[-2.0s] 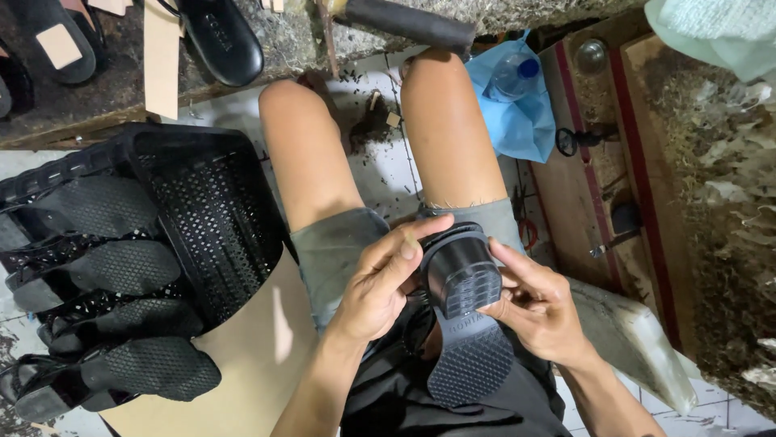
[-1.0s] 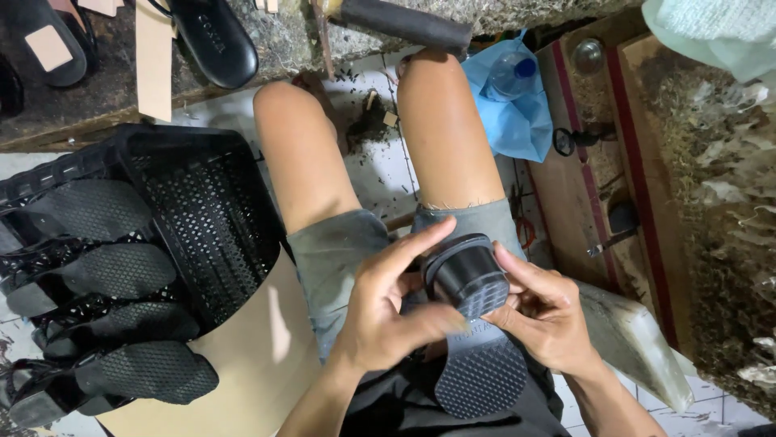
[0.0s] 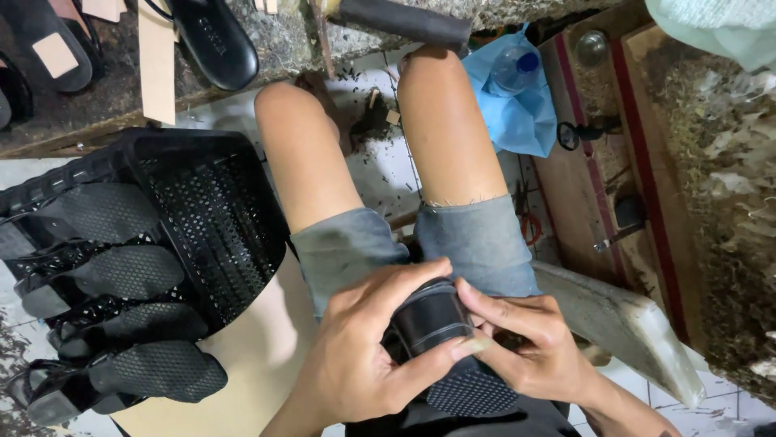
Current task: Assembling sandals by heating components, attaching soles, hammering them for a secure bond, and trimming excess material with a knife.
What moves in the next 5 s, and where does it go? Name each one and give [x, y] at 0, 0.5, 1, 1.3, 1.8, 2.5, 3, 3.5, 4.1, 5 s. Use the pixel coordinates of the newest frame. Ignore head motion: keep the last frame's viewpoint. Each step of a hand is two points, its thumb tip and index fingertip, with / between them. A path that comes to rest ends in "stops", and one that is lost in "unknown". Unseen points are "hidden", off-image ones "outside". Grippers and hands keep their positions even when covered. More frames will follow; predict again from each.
black block-heeled sandal: [444, 337] [443, 286] [469, 287] [474, 281] [475, 290] [477, 286] [473, 281] [474, 283] [483, 278] [468, 275]
left hand: [466, 341]/[448, 267] [355, 296]/[336, 251] [442, 315]/[429, 296] [447, 315]/[433, 285] [421, 302]/[430, 293] [428, 293]/[431, 294] [441, 306]/[431, 287] [448, 314]/[433, 290] [451, 299]/[436, 301] [444, 289]/[430, 261]
right hand: [461, 336]/[464, 282] [527, 336]/[512, 256] [528, 287]/[513, 276] [474, 286]/[497, 287] [489, 305]/[509, 291] [494, 305]/[506, 300] [484, 291]/[498, 278] [490, 294]/[507, 279] [502, 278]/[514, 277] [485, 277]/[493, 260]

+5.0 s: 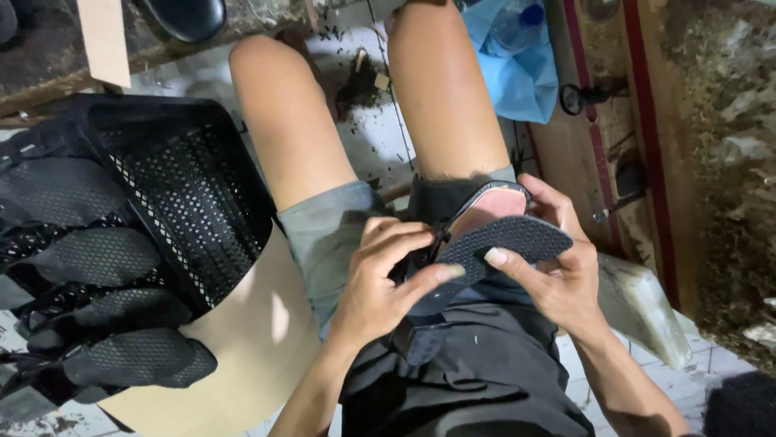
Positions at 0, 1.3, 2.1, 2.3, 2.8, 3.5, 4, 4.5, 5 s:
black block-heeled sandal: [475, 255] [424, 288] [414, 298] [412, 301] [413, 307] [408, 297] [387, 277] [376, 258] [382, 257]
left hand: [451, 272]/[434, 242] [393, 280]/[387, 261] [392, 285]/[387, 271] [397, 282]/[385, 270] [398, 285]/[381, 281] [392, 298]/[392, 283] [370, 259]/[354, 279] [350, 240]/[317, 270] [368, 246]/[336, 276]
right hand: [493, 256]/[501, 238] [467, 261]/[479, 240] [454, 264]/[471, 247] [452, 262]/[469, 250] [451, 269]/[469, 261] [439, 259]/[429, 242] [410, 225]/[408, 214] [391, 283]/[414, 249] [398, 252]/[426, 250]

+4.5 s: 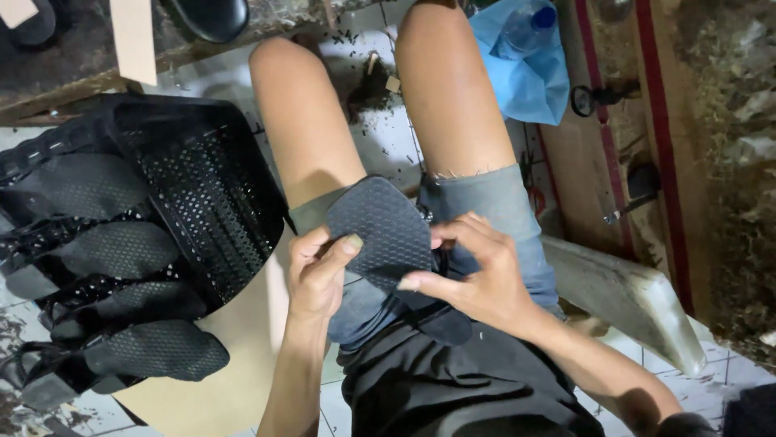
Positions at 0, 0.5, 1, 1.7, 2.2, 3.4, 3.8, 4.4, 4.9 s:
black block-heeled sandal: [390, 250] [396, 249] [446, 229] [391, 248] [393, 215] [406, 208] [414, 205] [422, 200] [416, 199]
left hand: [365, 233]/[333, 261] [383, 237]/[351, 266] [409, 242]/[402, 242] [385, 286]/[312, 243] [387, 235]/[381, 209] [401, 218]/[399, 207] [408, 218]/[408, 213] [416, 218]/[415, 216] [420, 230]/[417, 228]
right hand: [405, 274]/[428, 241] [412, 244]/[440, 243] [482, 200]/[480, 222] [405, 263]/[420, 245] [408, 226]/[408, 221] [428, 209]/[426, 221] [440, 238]/[439, 187] [471, 231]/[472, 180] [456, 229]/[448, 193]

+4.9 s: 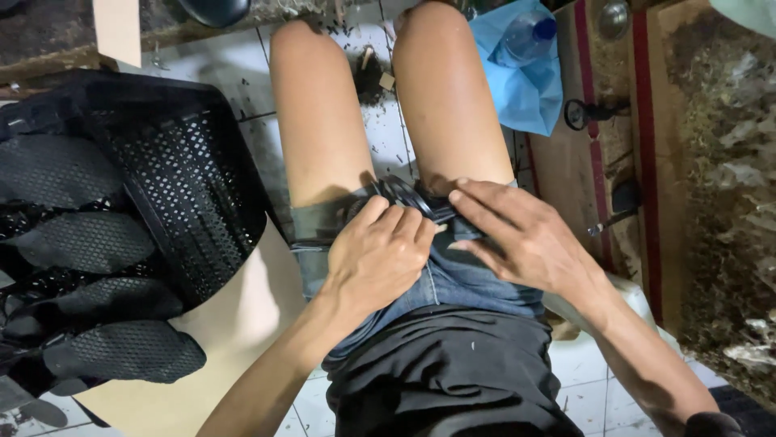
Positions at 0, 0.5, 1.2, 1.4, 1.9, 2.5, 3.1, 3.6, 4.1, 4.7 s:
black block-heeled sandal: [416, 204] [404, 199] [487, 173] [500, 196] [510, 190] [473, 199] [398, 214] [412, 220] [402, 226] [443, 254]
left hand: [417, 236]/[414, 233] [413, 236]/[413, 235] [469, 332]/[408, 260] [493, 351]/[414, 279] [472, 331]/[425, 299] [423, 293]/[416, 277] [388, 279]/[373, 315] [405, 279]/[383, 267] [399, 279]/[390, 289] [434, 281]/[406, 296]
right hand: [455, 237]/[450, 200] [442, 239]/[432, 199] [508, 272]/[474, 213] [500, 287]/[453, 234] [493, 306]/[465, 240] [462, 320]/[470, 245] [439, 373]/[461, 266] [465, 342]/[462, 264] [459, 290]/[464, 248] [437, 273]/[454, 267]

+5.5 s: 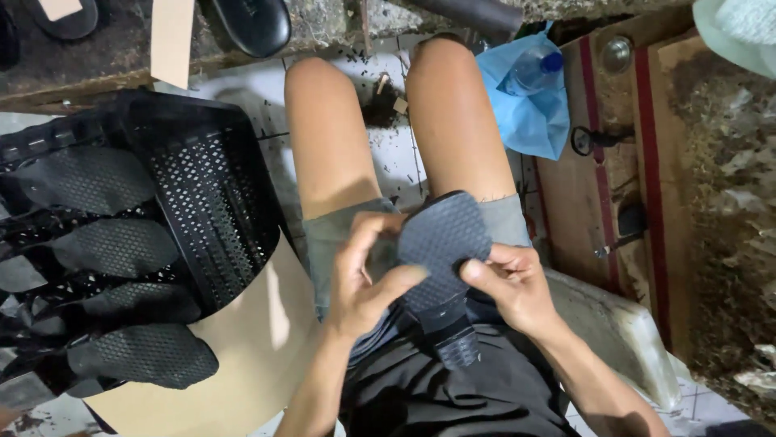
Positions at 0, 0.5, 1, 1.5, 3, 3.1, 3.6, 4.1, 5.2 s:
black block-heeled sandal: [443, 269] [431, 274] [412, 241] [416, 239] [436, 235] [432, 227] [436, 251] [433, 329] [456, 361]
cobbler's hammer with dark handle: [443, 6] [443, 6] outside [523, 215] [543, 214] [553, 212] [581, 255] [632, 396] [650, 366]
left hand: [425, 271]/[407, 233] [394, 303]/[432, 187] [410, 194]/[413, 156] [413, 233]/[413, 153] [448, 245]/[433, 155] [429, 233]/[427, 152] [444, 273]/[434, 193] [457, 361]/[456, 279] [478, 402]/[484, 342]
right hand: [455, 264]/[448, 258] [448, 250]/[456, 243] outside [486, 244]/[487, 221] [506, 244]/[502, 222] [515, 235]/[516, 215] [532, 281]/[532, 254] [566, 397]/[558, 368] [587, 401]/[561, 356]

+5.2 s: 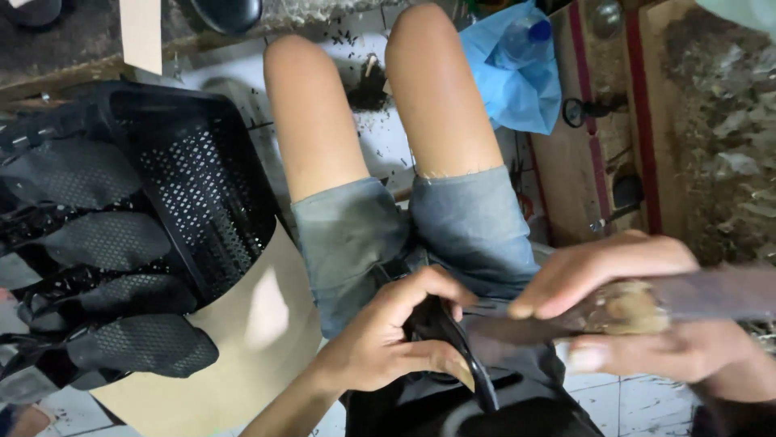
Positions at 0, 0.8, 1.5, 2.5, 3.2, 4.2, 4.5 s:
black block-heeled sandal: [439, 325] [408, 226] [409, 234] [415, 229] [414, 225] stops
cobbler's hammer with dark handle: [621, 308] [559, 345] [552, 306] [556, 291] [547, 269] [529, 250] [506, 217]
left hand: [461, 363]/[468, 307] [453, 300]/[443, 269] [446, 315]/[437, 269] [452, 285]/[439, 260] [450, 278]/[453, 256] [439, 268]/[449, 254] [421, 248]/[450, 245]
right hand: [565, 353]/[538, 311] [508, 348]/[511, 301] [510, 309]/[510, 295] [516, 308]/[508, 285] [507, 289]/[499, 264] [489, 261]/[486, 250] [467, 231]/[464, 220]

